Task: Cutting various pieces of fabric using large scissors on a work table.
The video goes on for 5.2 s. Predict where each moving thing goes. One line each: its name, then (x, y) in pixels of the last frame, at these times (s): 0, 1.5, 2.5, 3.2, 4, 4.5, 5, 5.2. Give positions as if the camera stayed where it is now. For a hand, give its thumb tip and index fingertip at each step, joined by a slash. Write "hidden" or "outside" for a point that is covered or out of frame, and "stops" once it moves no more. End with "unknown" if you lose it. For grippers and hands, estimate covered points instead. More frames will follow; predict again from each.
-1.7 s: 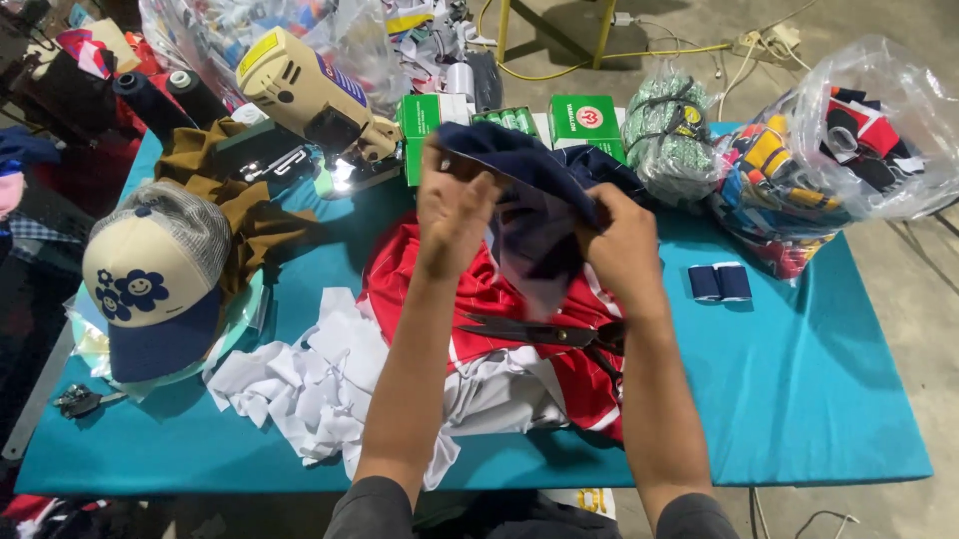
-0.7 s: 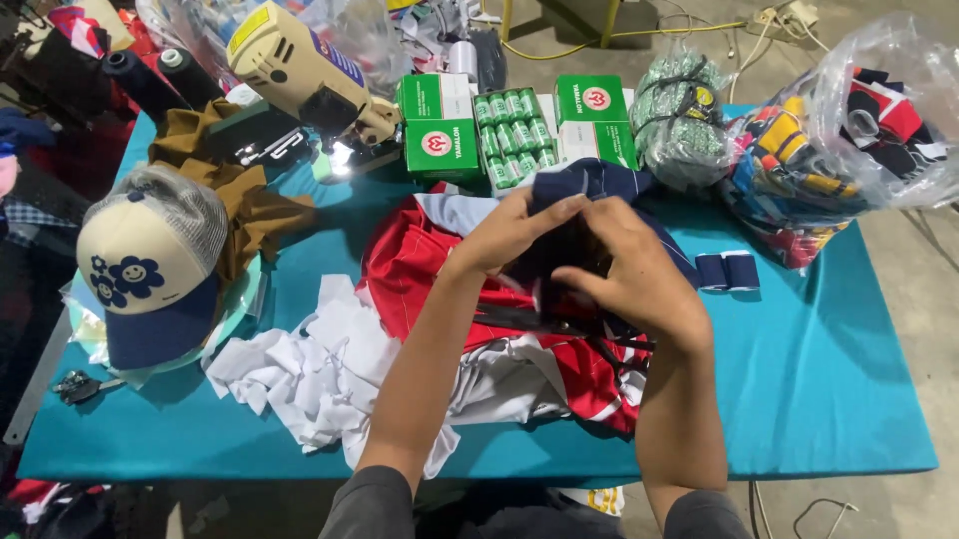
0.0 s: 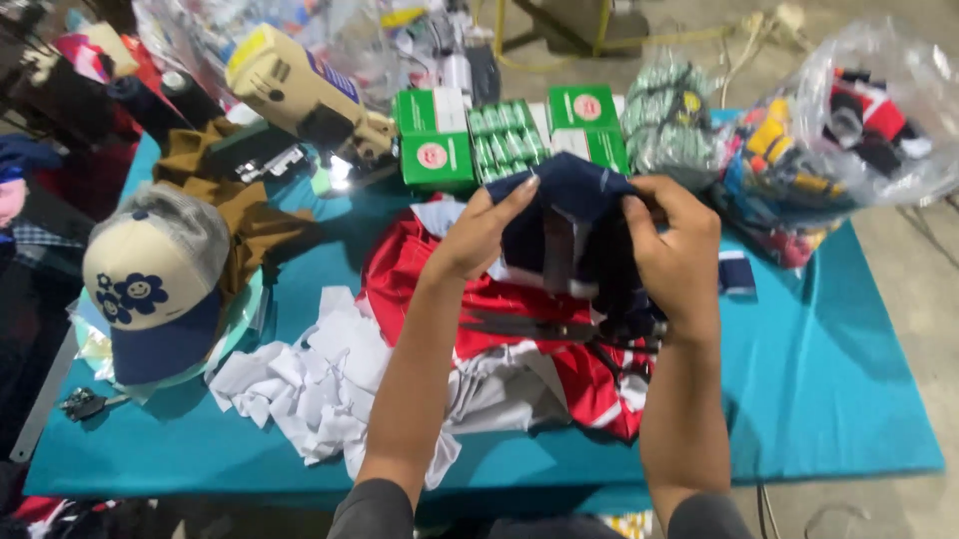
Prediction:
navy pinstriped fabric: (577, 225) (578, 215) (597, 229) (570, 215) (655, 217) (616, 243) (616, 229) (609, 226)
left hand: (529, 182)/(544, 182) (446, 155)/(458, 155) (487, 198)/(474, 197) (516, 205)/(539, 193) (529, 226)/(523, 226) (541, 231)/(553, 235) (507, 235)/(539, 200) (489, 215)/(516, 193)
right hand: (632, 196)/(621, 190) (711, 176)/(707, 170) (721, 160)/(685, 194) (562, 253)/(554, 219) (780, 181)/(811, 150) (581, 213)/(566, 187) (576, 237)/(574, 235) (582, 250)/(556, 228)

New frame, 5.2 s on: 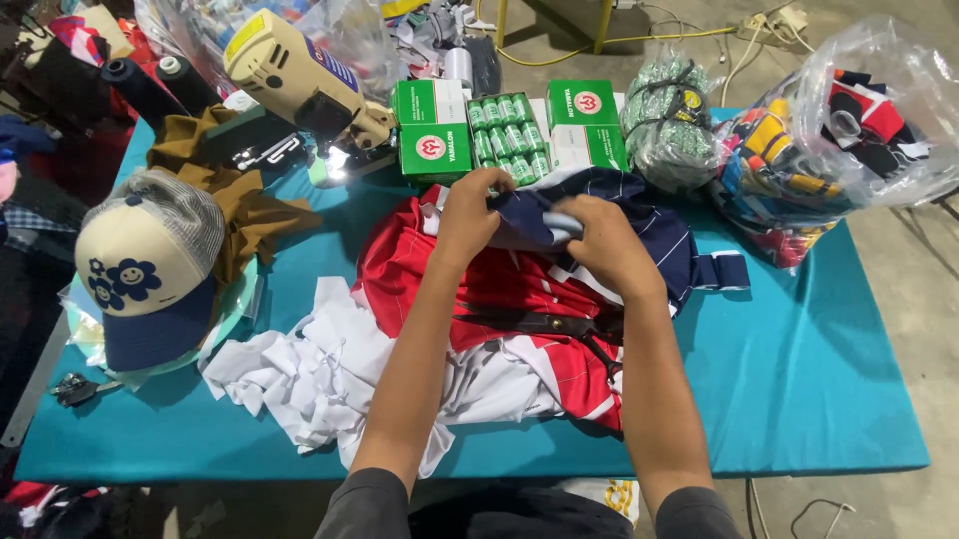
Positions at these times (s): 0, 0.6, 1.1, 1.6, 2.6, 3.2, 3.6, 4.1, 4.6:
navy pinstriped fabric: (607, 222) (592, 237) (579, 231) (568, 222) (556, 228) (593, 189) (583, 215) (596, 224) (589, 222)
left hand: (487, 208)/(514, 187) (481, 189)/(491, 178) (455, 150)/(513, 203) (572, 260)/(530, 258) (453, 196)/(419, 206) (492, 185)/(491, 165) (495, 209)/(460, 214) (490, 203)/(480, 196) (479, 177)/(442, 200)
right hand: (579, 245)/(554, 223) (544, 402)/(514, 377) (617, 237)/(611, 212) (606, 254)/(607, 231) (599, 223)/(610, 233) (657, 200)/(661, 200) (602, 258)/(614, 238) (627, 377)/(628, 343) (654, 371)/(651, 353)

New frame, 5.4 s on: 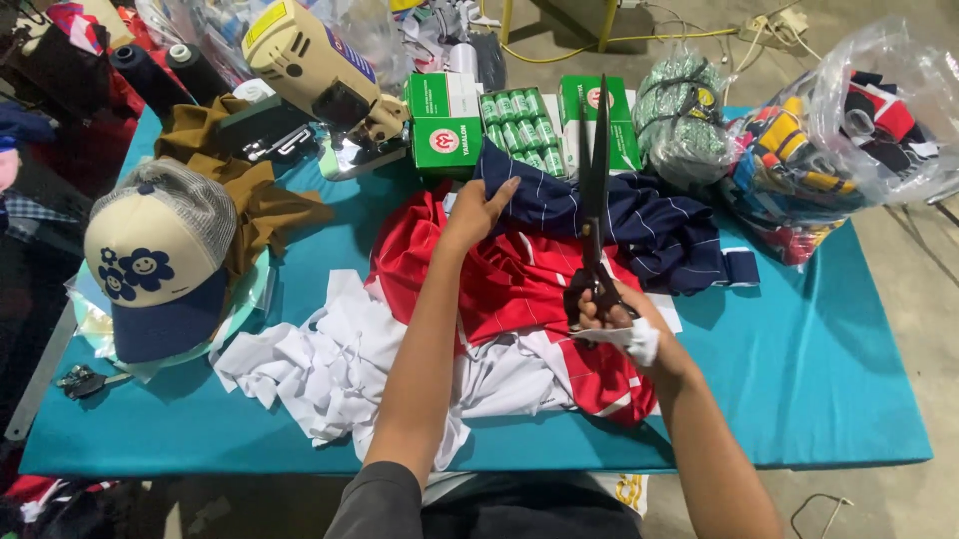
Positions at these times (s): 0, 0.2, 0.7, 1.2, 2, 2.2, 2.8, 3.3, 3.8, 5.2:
navy pinstriped fabric: (614, 214) (611, 211) (606, 206) (600, 193) stops
large black scissors: (593, 240) (584, 246) (577, 323) (565, 317) (549, 235) (556, 236) (558, 245) stops
left hand: (509, 185)/(503, 208) (520, 170)/(517, 182) (509, 152)/(508, 148) (506, 139)/(520, 133) (514, 156)/(522, 140) (510, 154)/(521, 140) (506, 153)/(529, 150) (494, 153)/(516, 143) (500, 152)/(516, 136) (483, 155)/(501, 147)
right hand: (601, 301)/(575, 294) (607, 313)/(575, 309) (632, 386)/(585, 390) (596, 385)/(568, 363) (553, 299)/(535, 285) (564, 297)/(542, 284) (555, 313)/(540, 298) (557, 317)/(542, 301) (555, 312)/(543, 301) (550, 312)/(548, 310)

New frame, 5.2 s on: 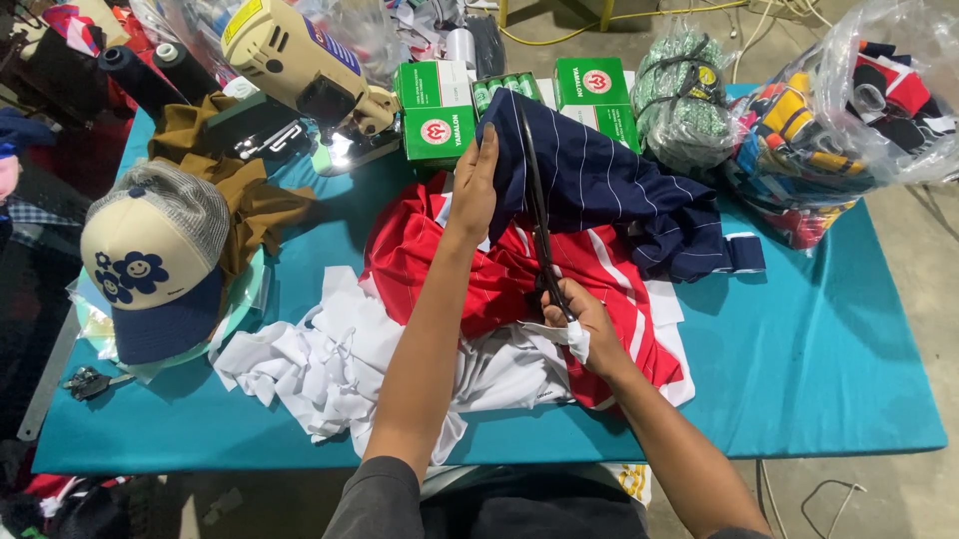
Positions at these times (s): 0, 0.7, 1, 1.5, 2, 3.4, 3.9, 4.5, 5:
navy pinstriped fabric: (599, 183) (601, 181) (603, 181) (597, 191) (605, 209) (604, 203) (606, 210) (598, 201) (589, 197)
large black scissors: (541, 240) (543, 241) (545, 241) (558, 267) (590, 233) (591, 230) (594, 228) (579, 235) (575, 238)
left hand: (472, 145)/(491, 136) (474, 145)/(489, 134) (475, 143)/(491, 132) (448, 149)/(471, 151) (516, 174)/(515, 189) (494, 166)/(497, 152) (498, 173)/(500, 161) (489, 168)/(490, 160) (479, 143)/(487, 131)
right hand: (542, 305)/(541, 303) (547, 303)/(547, 304) (549, 302)/(549, 305) (617, 309)/(585, 318) (660, 280)/(602, 292) (633, 285)/(587, 295) (629, 279)/(585, 289) (614, 290)/(575, 297) (619, 296)/(581, 301)

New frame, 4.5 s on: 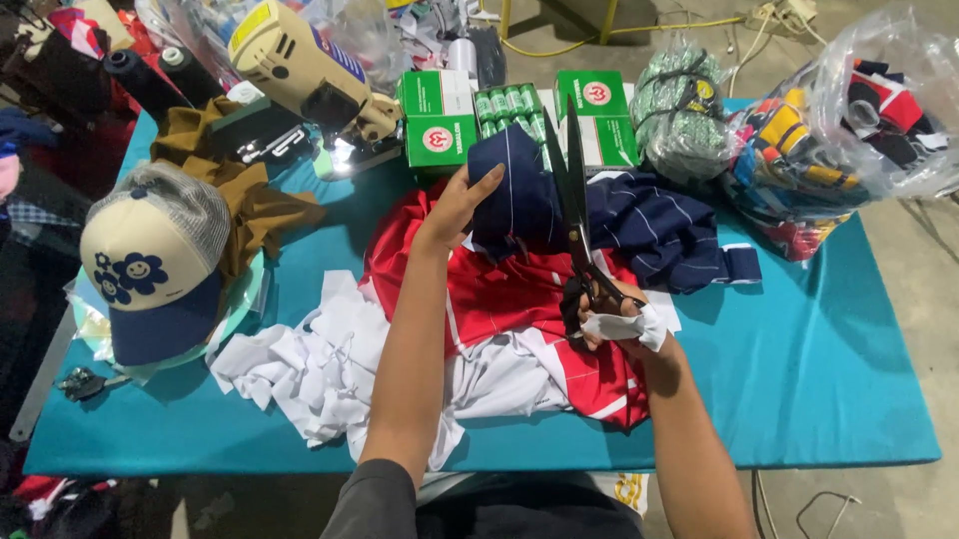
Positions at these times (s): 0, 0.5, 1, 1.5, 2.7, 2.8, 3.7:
navy pinstriped fabric: (596, 210) (587, 205) (583, 204) (575, 198) (586, 202) (586, 202) (580, 196)
large black scissors: (577, 243) (573, 245) (598, 285) (588, 297) (548, 260) (547, 258) (542, 252)
left hand: (489, 175)/(490, 167) (480, 150)/(488, 139) (473, 143)/(487, 140) (468, 137)/(482, 136) (494, 157)/(511, 149) (501, 149)/(518, 138) (487, 136)/(507, 129)
right hand: (612, 297)/(572, 304) (616, 303)/(579, 308) (636, 334)/(618, 340) (645, 349)/(612, 349) (568, 322)/(548, 312) (565, 324)/(548, 314) (547, 327)/(546, 317)

